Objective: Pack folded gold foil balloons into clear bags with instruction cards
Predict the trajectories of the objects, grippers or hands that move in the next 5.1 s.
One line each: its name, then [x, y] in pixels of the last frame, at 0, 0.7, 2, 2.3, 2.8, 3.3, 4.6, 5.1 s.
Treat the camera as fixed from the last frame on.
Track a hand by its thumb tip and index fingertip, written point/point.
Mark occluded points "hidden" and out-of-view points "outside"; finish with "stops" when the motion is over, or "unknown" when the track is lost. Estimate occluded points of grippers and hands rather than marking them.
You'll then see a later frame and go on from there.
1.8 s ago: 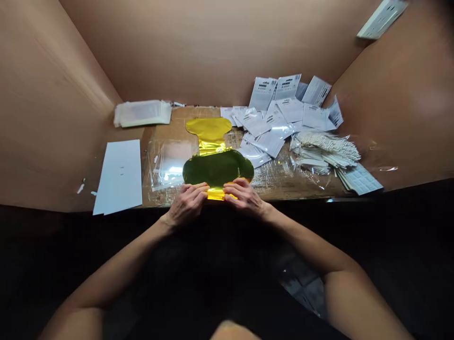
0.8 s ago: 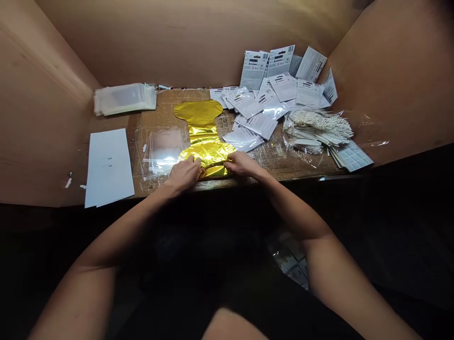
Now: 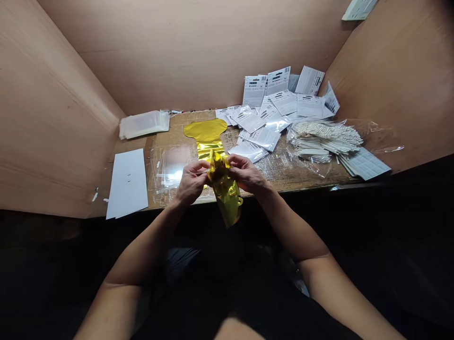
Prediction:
gold foil balloon: [225, 187] [215, 181] [181, 186] [208, 190] hidden hidden hidden hidden
white instruction card: [128, 181] [128, 181] [155, 161] [191, 161] [233, 210] [220, 184] [223, 186] [220, 206]
left hand: [217, 173]/[213, 173] [213, 187]/[213, 180] [161, 177]/[160, 177] [189, 177]/[193, 179] [232, 198]/[222, 200] [219, 179]/[213, 174] [223, 181]/[214, 171] [160, 157]/[149, 162]
right hand: [222, 172]/[223, 170] [217, 182]/[217, 180] [190, 180]/[195, 185] [212, 179]/[220, 184] [231, 185]/[234, 195] [272, 158]/[266, 165] [232, 179]/[234, 179] [230, 193]/[225, 197]

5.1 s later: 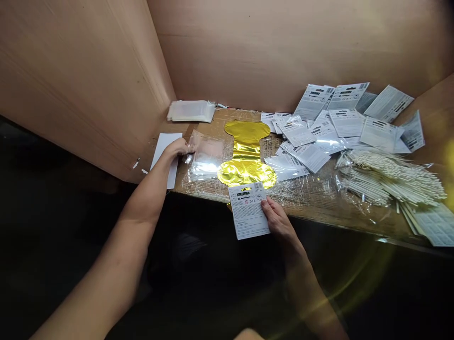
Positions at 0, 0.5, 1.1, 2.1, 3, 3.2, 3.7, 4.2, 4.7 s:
white instruction card: [249, 211] [254, 196] [237, 206] [246, 204] [237, 188] [248, 187] [257, 198] [259, 175] [259, 173]
clear plastic bag: [204, 151] [210, 161] [221, 179] [229, 189] [237, 188] [248, 187] [257, 198] [259, 177] [259, 174]
right hand: [260, 200]/[251, 201] [258, 191]/[251, 194] [245, 192]/[237, 196] [255, 194]/[250, 186] [247, 199]/[251, 196] [251, 206]/[248, 210] [261, 212]/[259, 223] [259, 202]/[254, 200] [251, 196]/[249, 198]

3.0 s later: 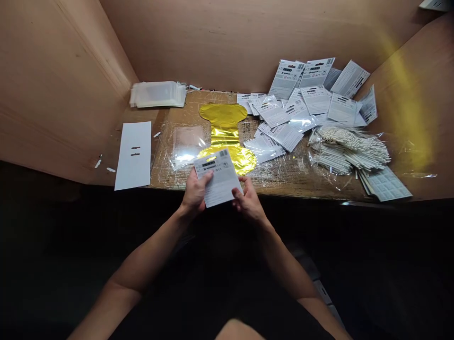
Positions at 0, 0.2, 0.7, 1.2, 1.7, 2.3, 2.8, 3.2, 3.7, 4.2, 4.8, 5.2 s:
gold foil balloon: [225, 136] [225, 136] [225, 136] [225, 136] [225, 136] [225, 136] [225, 136] [230, 140] [236, 94] [224, 154] [227, 160] [218, 165]
gold foil balloon: hidden hidden hidden hidden hidden hidden hidden hidden hidden [237, 131] [246, 150] [242, 153]
white instruction card: [218, 178] [229, 175] [238, 184] [239, 161] [239, 160] [239, 172] [290, 104] hidden hidden hidden hidden hidden
clear plastic bag: [218, 178] [229, 175] [238, 184] [239, 163] [239, 161] [239, 172] [290, 104] hidden hidden hidden hidden hidden
left hand: [219, 174]/[212, 169] [228, 183]/[222, 176] [238, 206]/[241, 192] [236, 175]/[239, 177] [233, 175]/[238, 177] [234, 188]/[232, 186] [218, 133]/[212, 136] unknown
right hand: [228, 187]/[233, 183] [233, 194]/[231, 197] [244, 197]/[243, 208] [241, 188]/[236, 187] [233, 183]/[231, 186] [247, 186]/[251, 190] [296, 124]/[297, 124] [246, 119]/[251, 114] [245, 72]/[242, 76] [240, 174]/[234, 176] [234, 160]/[233, 165] [242, 154]/[242, 154]

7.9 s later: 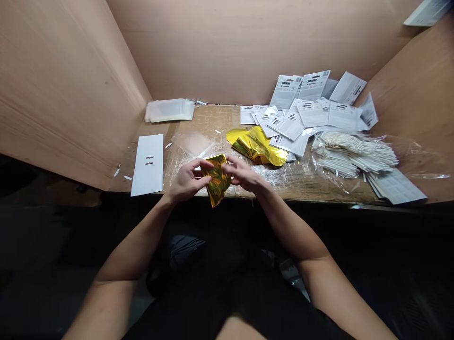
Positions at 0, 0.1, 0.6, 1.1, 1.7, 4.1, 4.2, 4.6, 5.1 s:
gold foil balloon: [217, 178] [217, 175] [222, 192] [216, 190] [207, 176] hidden hidden hidden hidden
white instruction card: [148, 163] [148, 163] [148, 163] [146, 165] [199, 145] [239, 168] [236, 170] [247, 176] [239, 180]
white straw: hidden hidden hidden hidden hidden hidden [335, 149] [267, 174] [257, 182]
left hand: [211, 178]/[211, 168] [215, 179]/[212, 163] [211, 189]/[214, 193] [147, 168]/[134, 171] [198, 161]/[196, 162] [237, 167]/[242, 165] [237, 167]/[239, 165] [248, 170]/[247, 167] [241, 175]/[238, 172]

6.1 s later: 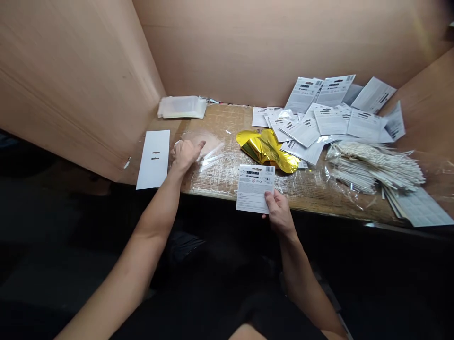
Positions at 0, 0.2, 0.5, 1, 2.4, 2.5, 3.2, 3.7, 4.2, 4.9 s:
white instruction card: [255, 189] [254, 191] [251, 195] [237, 209] [241, 186] [241, 189] [243, 188] [240, 165] [239, 165] [238, 180]
clear plastic bag: [206, 147] [205, 143] [192, 124] [222, 182] [241, 186] [241, 189] [243, 189] [240, 169] [240, 167] [238, 180]
left hand: [207, 147]/[198, 153] [199, 144]/[191, 140] [197, 134]/[194, 134] [240, 174]/[237, 175] [244, 193]/[243, 190] [245, 198]/[243, 193] [244, 211]/[248, 198] [240, 176]/[240, 179] [238, 178]/[241, 179] [232, 192]/[234, 195]
right hand: [264, 190]/[258, 192] [264, 193]/[256, 192] [262, 193]/[252, 192] [247, 203]/[240, 207] [246, 205]/[248, 206] [248, 204]/[248, 206] [246, 205]/[245, 209] [245, 191]/[242, 193] [237, 188]/[236, 190] [250, 211]/[247, 207]

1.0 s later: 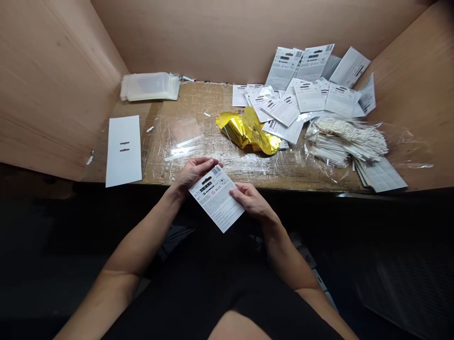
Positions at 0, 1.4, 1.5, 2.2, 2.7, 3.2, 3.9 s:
white instruction card: [219, 198] [221, 174] [222, 177] [225, 176] [220, 152] [219, 152] [218, 168]
clear plastic bag: [201, 172] [221, 174] [222, 177] [225, 177] [220, 155] [220, 153] [218, 168]
left hand: [218, 161]/[217, 163] [224, 181]/[224, 177] [226, 186]/[224, 181] [227, 198]/[231, 185] [221, 163]/[222, 166] [219, 165]/[222, 166] [214, 181]/[216, 184]
right hand: [228, 191]/[222, 195] [227, 193]/[230, 193] [230, 191]/[231, 193] [228, 193]/[229, 196] [227, 179]/[224, 180] [218, 176]/[218, 178] [233, 198]/[230, 194]

